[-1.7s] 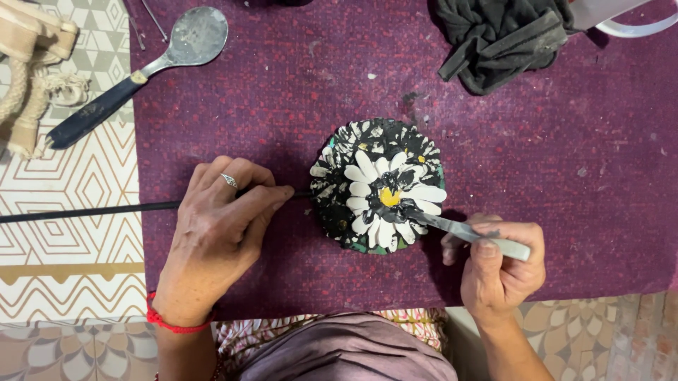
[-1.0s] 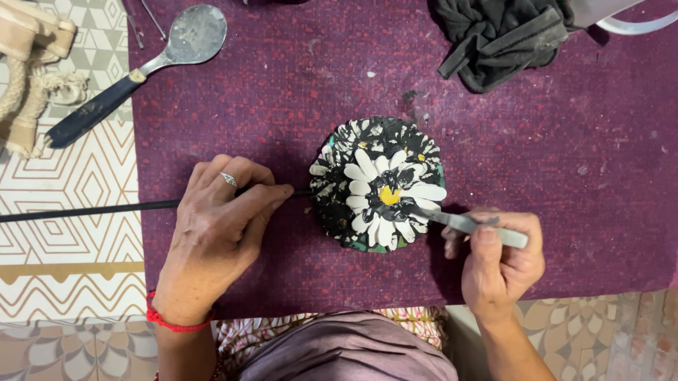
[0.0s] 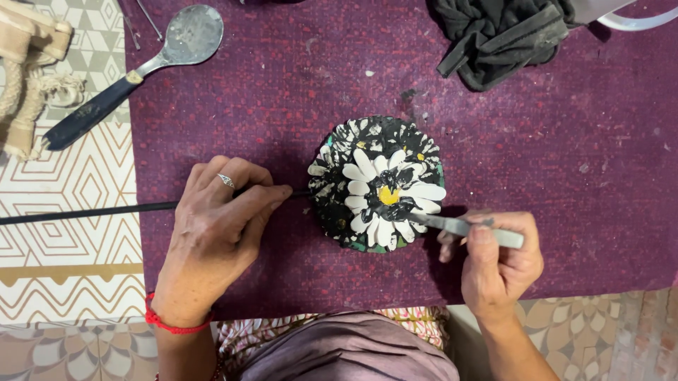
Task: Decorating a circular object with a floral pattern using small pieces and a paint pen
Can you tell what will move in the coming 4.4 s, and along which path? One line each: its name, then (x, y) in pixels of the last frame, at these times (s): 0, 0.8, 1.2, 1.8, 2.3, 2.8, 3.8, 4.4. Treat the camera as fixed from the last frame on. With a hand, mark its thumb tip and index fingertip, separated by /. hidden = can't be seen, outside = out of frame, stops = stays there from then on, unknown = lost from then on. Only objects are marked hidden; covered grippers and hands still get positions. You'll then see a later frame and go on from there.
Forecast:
right hand: (481, 231)/(484, 229) (494, 220)/(487, 220) (485, 217)/(482, 219) (505, 223)/(499, 227) (479, 255)/(512, 248) (409, 264)/(416, 253) (417, 263)/(414, 253) (419, 262)/(422, 248)

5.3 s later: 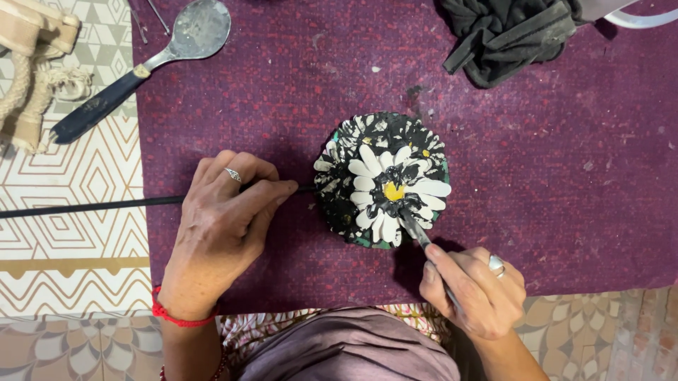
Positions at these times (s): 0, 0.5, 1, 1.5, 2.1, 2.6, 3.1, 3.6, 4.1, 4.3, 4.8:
right hand: (429, 263)/(432, 248) (421, 260)/(420, 244) (419, 268)/(417, 249) (408, 261)/(411, 239) (415, 255)/(412, 237) (425, 261)/(419, 242) (398, 261)/(397, 234) (400, 261)/(399, 237) (410, 276)/(404, 249) (405, 267)/(399, 247) (410, 264)/(403, 238)

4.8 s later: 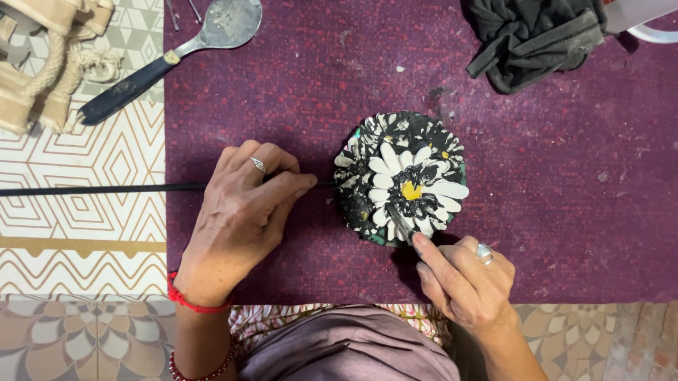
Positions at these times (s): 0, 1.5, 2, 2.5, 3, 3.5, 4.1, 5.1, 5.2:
right hand: (424, 264)/(419, 237) (413, 266)/(421, 225) (423, 260)/(420, 232) (425, 253)/(426, 228) (424, 260)/(420, 232) (430, 265)/(424, 238) (432, 266)/(420, 238) (517, 93)/(492, 111) (465, 88)/(454, 111)

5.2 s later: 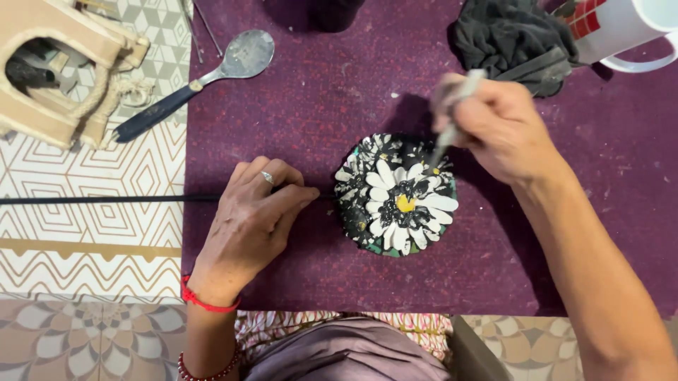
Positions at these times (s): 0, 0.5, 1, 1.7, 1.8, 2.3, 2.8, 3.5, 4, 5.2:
right hand: (451, 110)/(442, 130) (385, 123)/(383, 101) (382, 135)/(380, 110) (378, 131)/(382, 103) (379, 127)/(383, 99) (385, 127)/(387, 101) (382, 135)/(386, 107) (382, 132)/(383, 105) (381, 123)/(383, 95) (383, 143)/(386, 112)

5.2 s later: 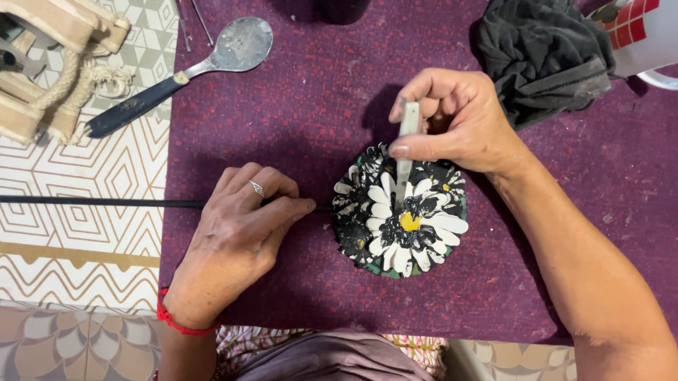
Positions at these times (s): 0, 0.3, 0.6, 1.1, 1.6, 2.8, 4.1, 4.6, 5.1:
right hand: (391, 153)/(396, 119) (392, 139)/(402, 109) (391, 143)/(400, 110) (396, 136)/(402, 106) (391, 138)/(399, 105) (403, 303)/(391, 282) (408, 315)/(394, 295) (395, 315)/(391, 301) (396, 325)/(395, 302)

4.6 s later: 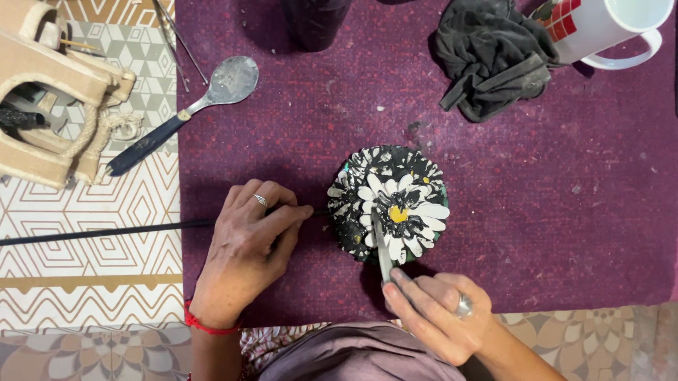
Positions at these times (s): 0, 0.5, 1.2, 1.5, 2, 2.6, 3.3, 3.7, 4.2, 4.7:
right hand: (394, 298)/(389, 286) (396, 306)/(393, 287) (395, 302)/(390, 295) (437, 300)/(454, 313) (400, 295)/(422, 282) (394, 279)/(405, 277) (392, 283)/(403, 283) (391, 287)/(402, 287) (392, 286)/(402, 284) (398, 283)/(407, 283)

